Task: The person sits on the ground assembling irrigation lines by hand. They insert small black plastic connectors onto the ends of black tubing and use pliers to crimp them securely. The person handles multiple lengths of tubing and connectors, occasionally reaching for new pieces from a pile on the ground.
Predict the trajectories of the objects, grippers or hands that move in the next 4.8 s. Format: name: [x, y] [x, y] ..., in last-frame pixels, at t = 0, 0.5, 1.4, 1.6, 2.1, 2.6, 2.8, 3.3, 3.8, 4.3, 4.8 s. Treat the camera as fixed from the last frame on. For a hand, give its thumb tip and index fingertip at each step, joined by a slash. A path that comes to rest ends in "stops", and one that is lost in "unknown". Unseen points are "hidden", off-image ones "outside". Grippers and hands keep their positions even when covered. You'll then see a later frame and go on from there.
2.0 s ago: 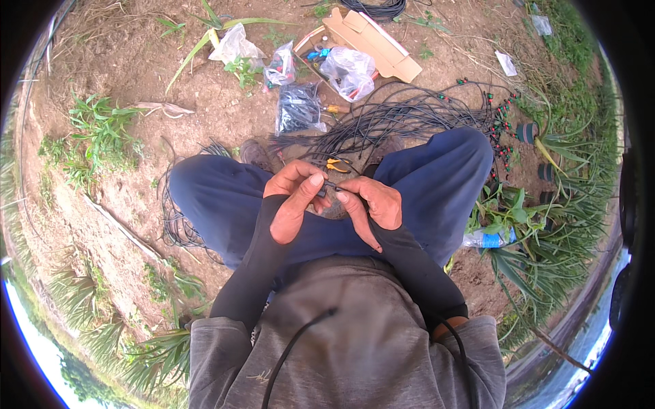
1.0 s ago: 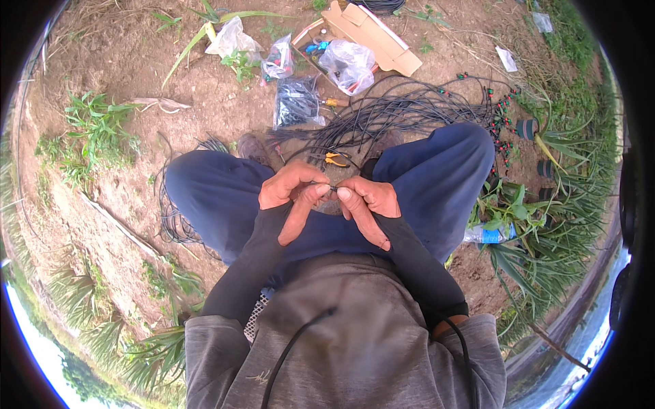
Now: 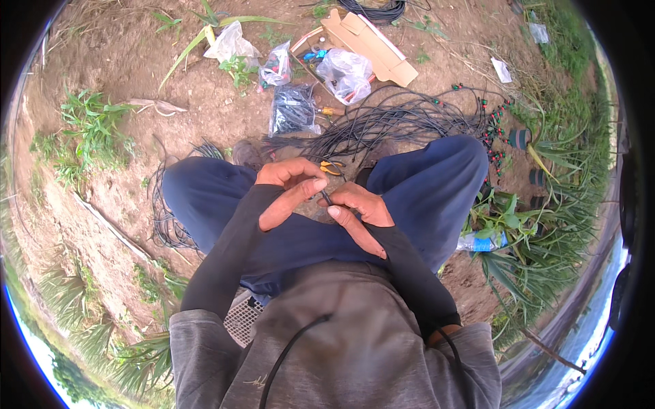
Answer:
black plastic connector: [325, 196] [349, 177] [348, 256] [347, 258] [346, 248] [346, 254] [347, 255] [346, 252] [344, 220] [353, 236] [358, 243]
length of black tubing: [343, 174] [281, 174] [324, 210] [322, 212] [317, 206] [317, 205] [319, 205] [325, 208] [331, 190] [332, 200] [329, 209]
left hand: [324, 184]/[326, 179] [335, 193]/[342, 192] [339, 261]/[335, 267] [338, 261]/[331, 259] [329, 248]/[334, 235] [335, 252]/[335, 249] [339, 250]/[335, 260] [343, 241]/[337, 262] [332, 210]/[332, 242] [337, 238]/[339, 252] [340, 249]/[343, 240]
right hand: [332, 206]/[329, 202] [341, 196]/[339, 199] [356, 257]/[358, 250] [355, 257]/[358, 254] [353, 240]/[353, 257] [351, 251]/[352, 258] [351, 256]/[354, 253] [359, 253]/[357, 246] [358, 236]/[352, 209] [365, 238]/[358, 227] [362, 248]/[364, 241]

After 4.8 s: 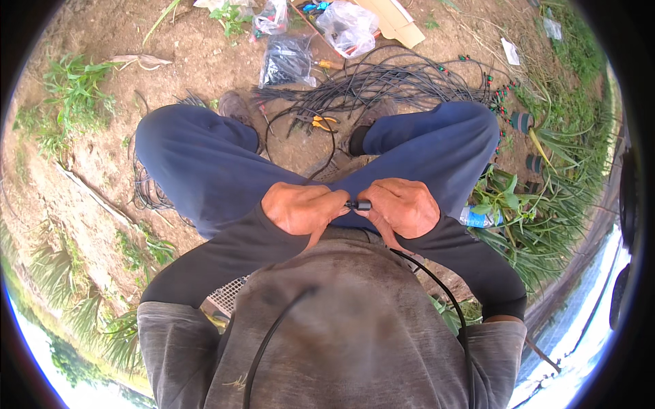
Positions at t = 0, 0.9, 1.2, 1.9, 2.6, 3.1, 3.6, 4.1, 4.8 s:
black plastic connector: [360, 206] [353, 192] [355, 191] [353, 219] [341, 256] [342, 245] [343, 234] [338, 250] [428, 76]
length of black tubing: [327, 163] [329, 157] [329, 155] [321, 162] [307, 174] [305, 176] [311, 168] [306, 173] [360, 160]
left hand: [338, 211]/[343, 200] [332, 203]/[336, 193] [335, 201]/[338, 189] [334, 221]/[335, 229] [331, 263]/[322, 261] [325, 263]/[329, 254] [325, 235]/[331, 228] [325, 256]/[329, 247] [400, 103]/[401, 103]
right hand: [364, 211]/[367, 203] [361, 208]/[358, 177] [368, 204]/[360, 181] [365, 224]/[372, 214] [350, 262]/[360, 254] [346, 263]/[357, 260] [352, 235]/[359, 239] [344, 255]/[351, 250] [473, 121]/[449, 104]

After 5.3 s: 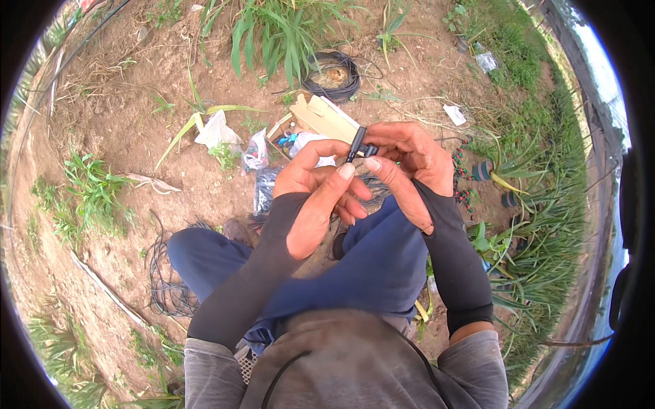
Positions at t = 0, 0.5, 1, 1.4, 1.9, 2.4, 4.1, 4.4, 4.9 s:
black plastic connector: [359, 144] [366, 158] [363, 164] [359, 166] [356, 169] [348, 175] [318, 245] [308, 235] hidden
length of black tubing: [336, 213] [337, 213] [331, 217] [327, 222] [322, 223] [319, 222] [252, 233] [249, 226] [247, 234]
left hand: [350, 169]/[350, 153] [350, 171]/[353, 170] [344, 175]/[347, 174] [341, 179]/[344, 175] [337, 181]/[342, 178] [328, 184]/[337, 181] [314, 254]/[309, 261] [302, 246]/[301, 245] [300, 230]/[301, 231]
right hand: [371, 164]/[371, 130] [372, 179]/[374, 151] [365, 183]/[367, 160] [362, 183]/[363, 162] [362, 183]/[361, 166] [353, 188]/[355, 169] [325, 250]/[327, 247] [311, 232]/[316, 235] [256, 163]/[249, 161]

